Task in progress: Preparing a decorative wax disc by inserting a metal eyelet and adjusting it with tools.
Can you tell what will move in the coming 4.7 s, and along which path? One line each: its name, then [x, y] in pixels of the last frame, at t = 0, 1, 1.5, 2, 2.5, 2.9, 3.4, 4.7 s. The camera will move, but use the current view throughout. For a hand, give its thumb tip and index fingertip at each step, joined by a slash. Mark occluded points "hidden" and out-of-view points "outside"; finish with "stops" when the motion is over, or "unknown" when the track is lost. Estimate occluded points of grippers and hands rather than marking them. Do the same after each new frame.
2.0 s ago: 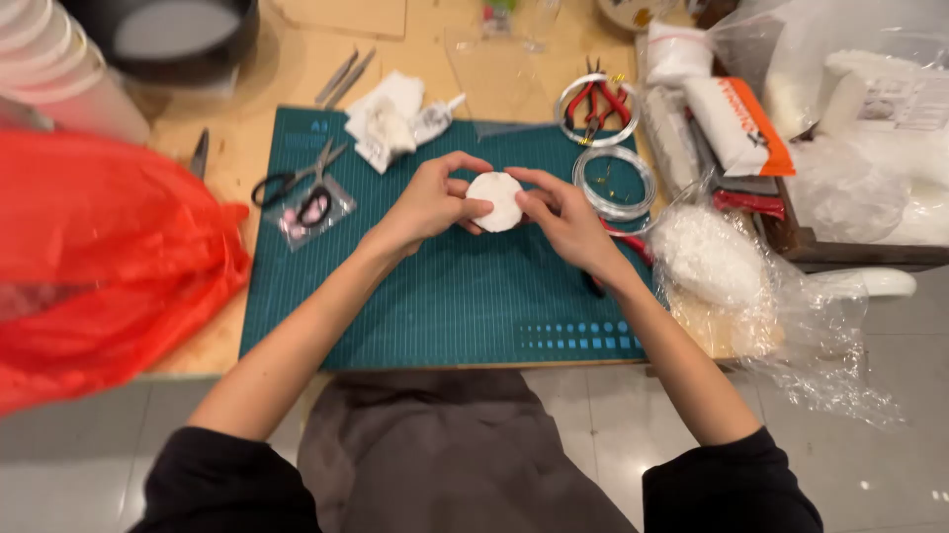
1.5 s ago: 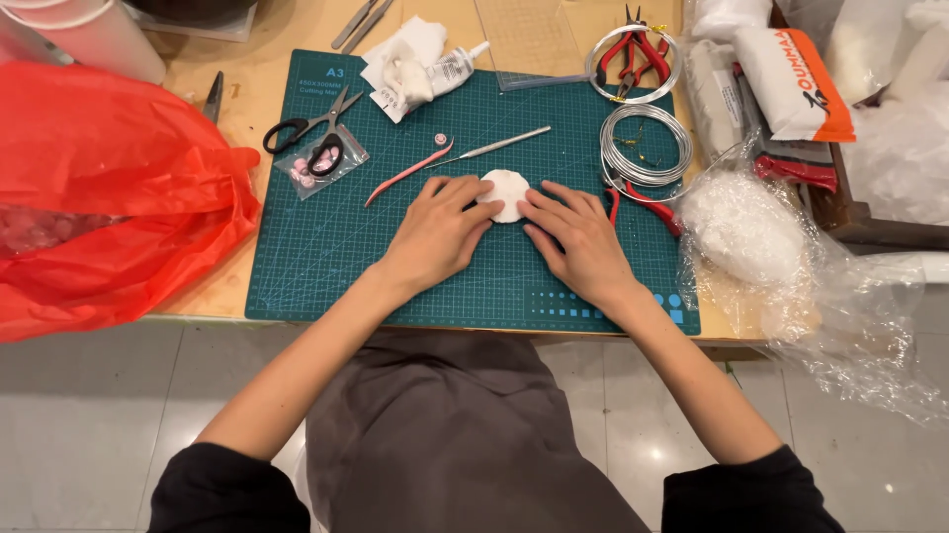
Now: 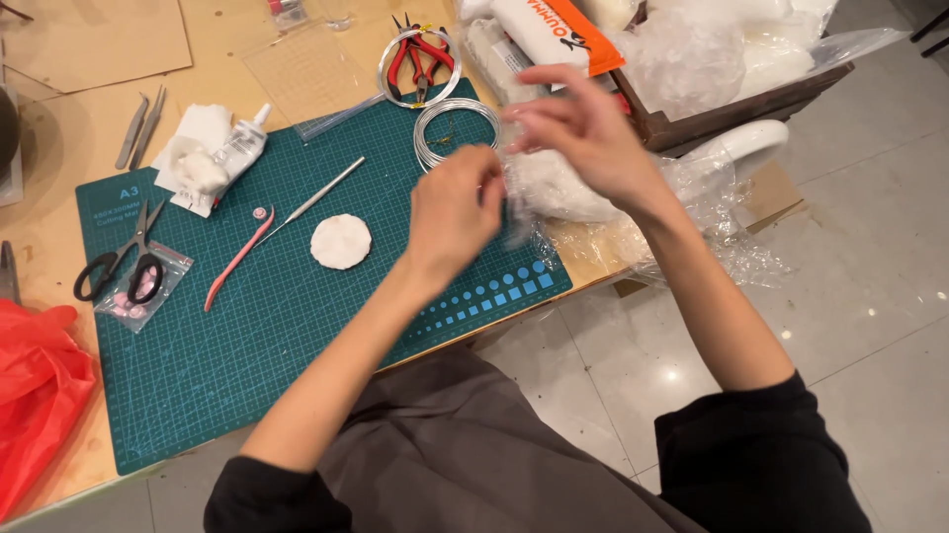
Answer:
large lump of white wax: [560, 187] [562, 179] [711, 107] [631, 130] [608, 144] [589, 149] [577, 171] [565, 174]
clear plastic wrap: [638, 207] [615, 225] [584, 203] [598, 223] stops
left hand: [504, 189]/[500, 174] [507, 159]/[513, 121] [504, 167]/[507, 139] [617, 134]/[589, 117] [467, 123]/[461, 87] [551, 158]/[528, 150] [539, 175]/[527, 152] [510, 145]/[533, 115]
right hand: [539, 111]/[535, 72] [562, 228]/[566, 140] [768, 89]/[692, 60] [680, 113]/[634, 103] [639, 156]/[610, 118] [631, 154]/[594, 117] [607, 171]/[569, 139] [588, 166]/[574, 125]

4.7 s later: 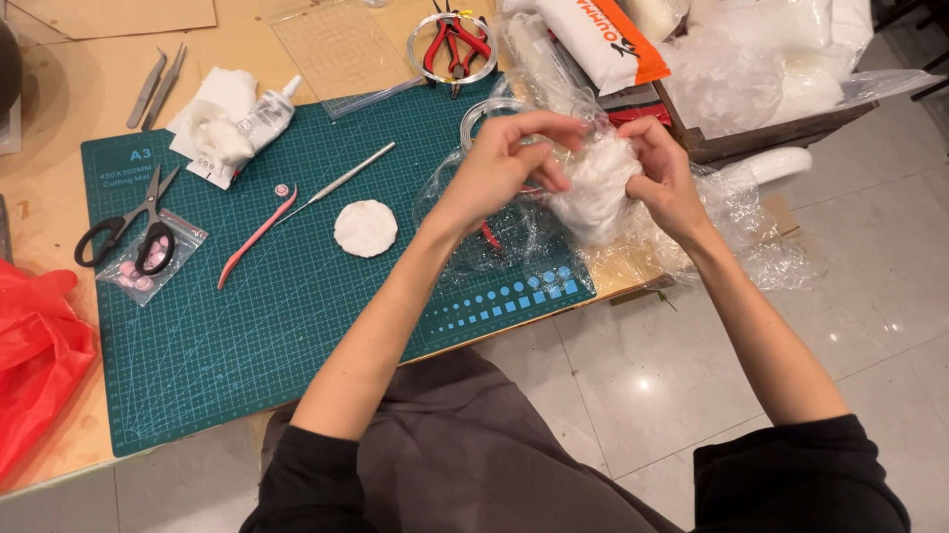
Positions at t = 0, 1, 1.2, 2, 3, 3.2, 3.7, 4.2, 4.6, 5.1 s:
large lump of white wax: [598, 187] [605, 187] [601, 190] [566, 182] stops
left hand: [563, 154]/[590, 126] [574, 181]/[581, 168] [578, 161]/[565, 162] [209, 171]/[225, 158] [333, 220]/[334, 212] [331, 215]/[334, 199] [338, 199]/[339, 202] [336, 205]/[342, 198] [327, 201]/[340, 189] [323, 210]/[335, 182]
right hand: [627, 182]/[619, 139] [582, 212]/[600, 153] [582, 203]/[602, 151] [417, 189]/[418, 164] [343, 262]/[350, 212] [341, 252]/[352, 203] [338, 243]/[341, 198] [344, 232]/[345, 190] [347, 229]/[350, 196] [351, 216]/[352, 186]

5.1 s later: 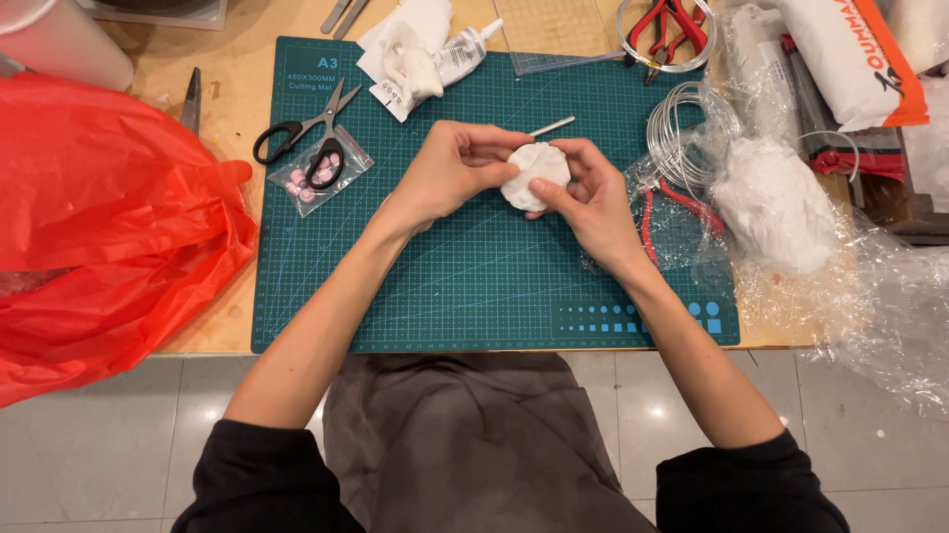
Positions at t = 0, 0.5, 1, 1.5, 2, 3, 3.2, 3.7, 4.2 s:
left hand: [514, 169]/[531, 141] [528, 172]/[529, 157] [535, 180]/[527, 159] [534, 176]/[533, 158] [532, 166]/[528, 158] [524, 161]/[533, 158] [530, 164]/[536, 155] [532, 182]/[542, 154] [529, 199]/[545, 149]
right hand: [536, 181]/[541, 149] [543, 165]/[533, 151] [555, 160]/[535, 154] [557, 159]/[531, 150] [546, 166]/[524, 148] [563, 162]/[532, 143] [564, 159]/[534, 144] [575, 154]/[543, 139] [574, 156]/[546, 136]

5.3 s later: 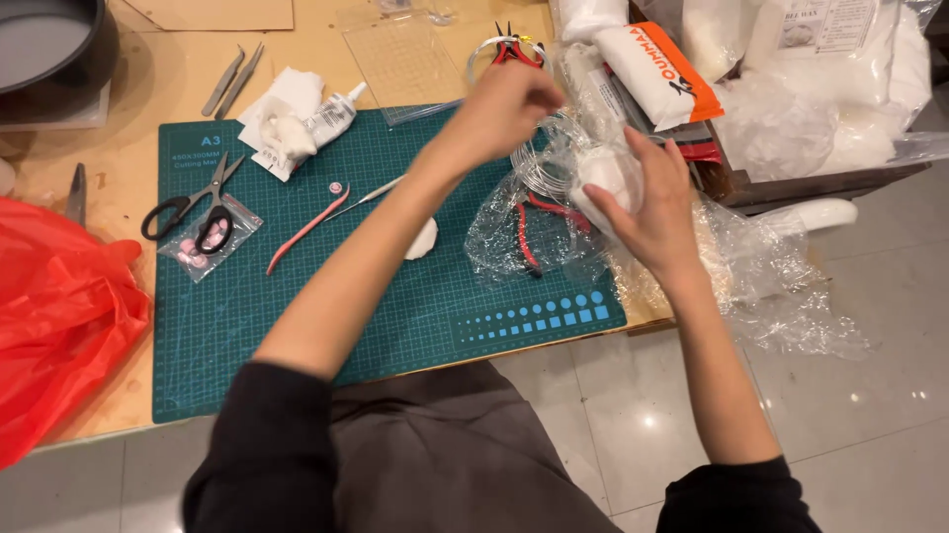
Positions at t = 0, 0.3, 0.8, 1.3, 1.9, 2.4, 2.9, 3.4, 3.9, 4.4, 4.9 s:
large lump of white wax: [615, 190] [617, 194] [617, 200] [622, 202] [630, 202] stops
small round pink eyelet: [335, 188] [335, 188] [335, 188] [335, 188] hidden hidden hidden [397, 203] [408, 222] stops
left hand: [536, 110]/[558, 99] [564, 138]/[569, 135] [590, 161]/[597, 150] [587, 157]/[586, 156] [434, 121]/[448, 146] [368, 153]/[362, 137] [324, 199]/[326, 191] [386, 198]/[383, 192] [397, 219]/[394, 213] stops
right hand: [589, 190]/[628, 132] [575, 207]/[634, 141] [573, 209]/[617, 158] [579, 208]/[618, 160] [457, 182]/[459, 129] [421, 139]/[412, 123] [425, 208]/[423, 203] [413, 232]/[405, 220] [414, 223]/[413, 217] stops

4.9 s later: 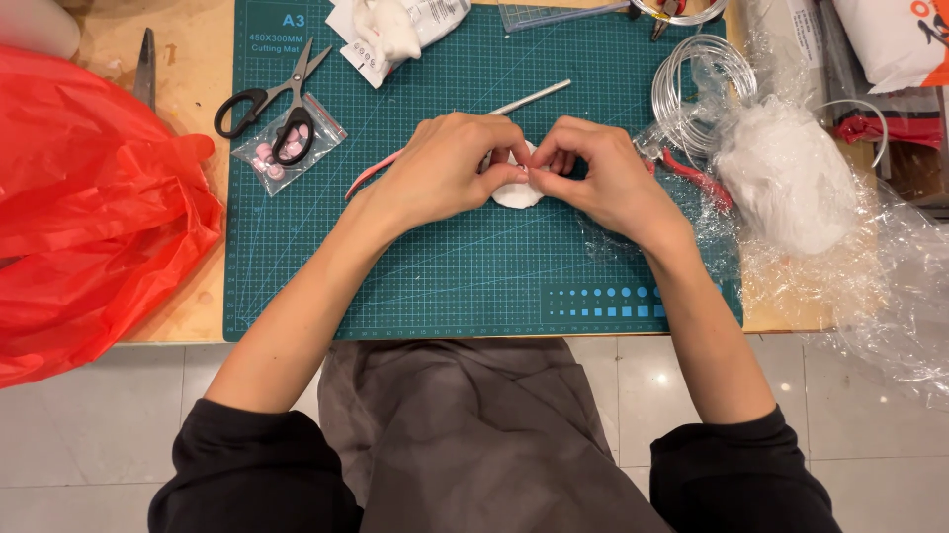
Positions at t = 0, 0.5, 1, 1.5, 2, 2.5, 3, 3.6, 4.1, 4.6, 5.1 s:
right hand: [531, 177]/[540, 171] [537, 175]/[539, 163] [541, 177]/[541, 169] [545, 184]/[542, 173] [545, 184]/[542, 173] [554, 172]/[547, 161] [545, 181]/[541, 169] [547, 181]/[544, 172] [545, 182]/[542, 172] [565, 179]/[555, 165] [540, 212]/[542, 185]

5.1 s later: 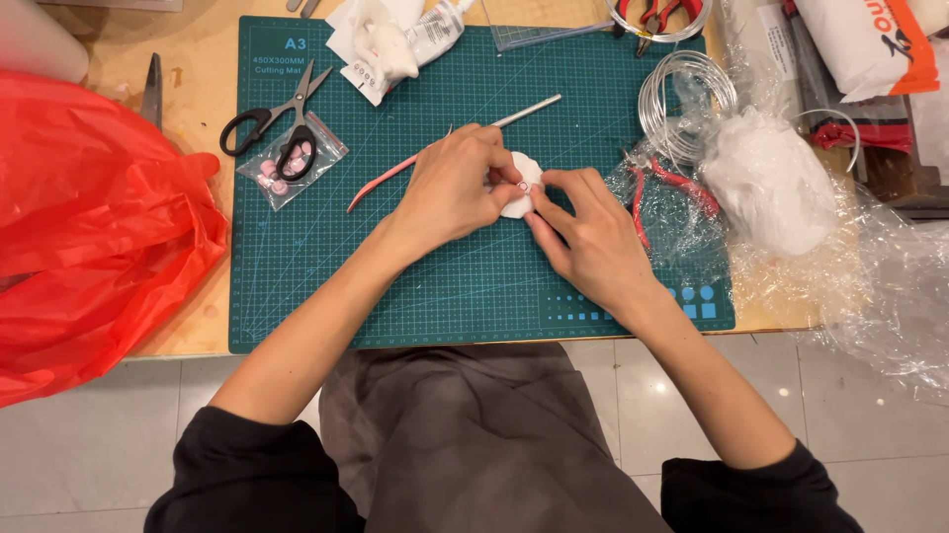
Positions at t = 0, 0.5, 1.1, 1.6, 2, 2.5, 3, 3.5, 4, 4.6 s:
large lump of white wax: [768, 184] [768, 184] [768, 184] [768, 184] [768, 184] [788, 167] [767, 173] [772, 187] [794, 203] [779, 191]
left hand: [516, 193]/[509, 184] [517, 196]/[509, 184] [519, 195]/[509, 184] [520, 196]/[509, 186] [524, 199]/[518, 177] [748, 75]/[758, 74] [743, 106]/[779, 102] [741, 100]/[741, 97] outside [690, 68]/[683, 79]
right hand: [531, 220]/[532, 193] [536, 219]/[538, 184] [538, 220]/[529, 183] [538, 229]/[534, 191] [569, 226]/[571, 184] [737, 176]/[817, 118] [736, 176]/[796, 133] [735, 181]/[794, 137] [733, 188]/[790, 139] [773, 99]/[756, 63]

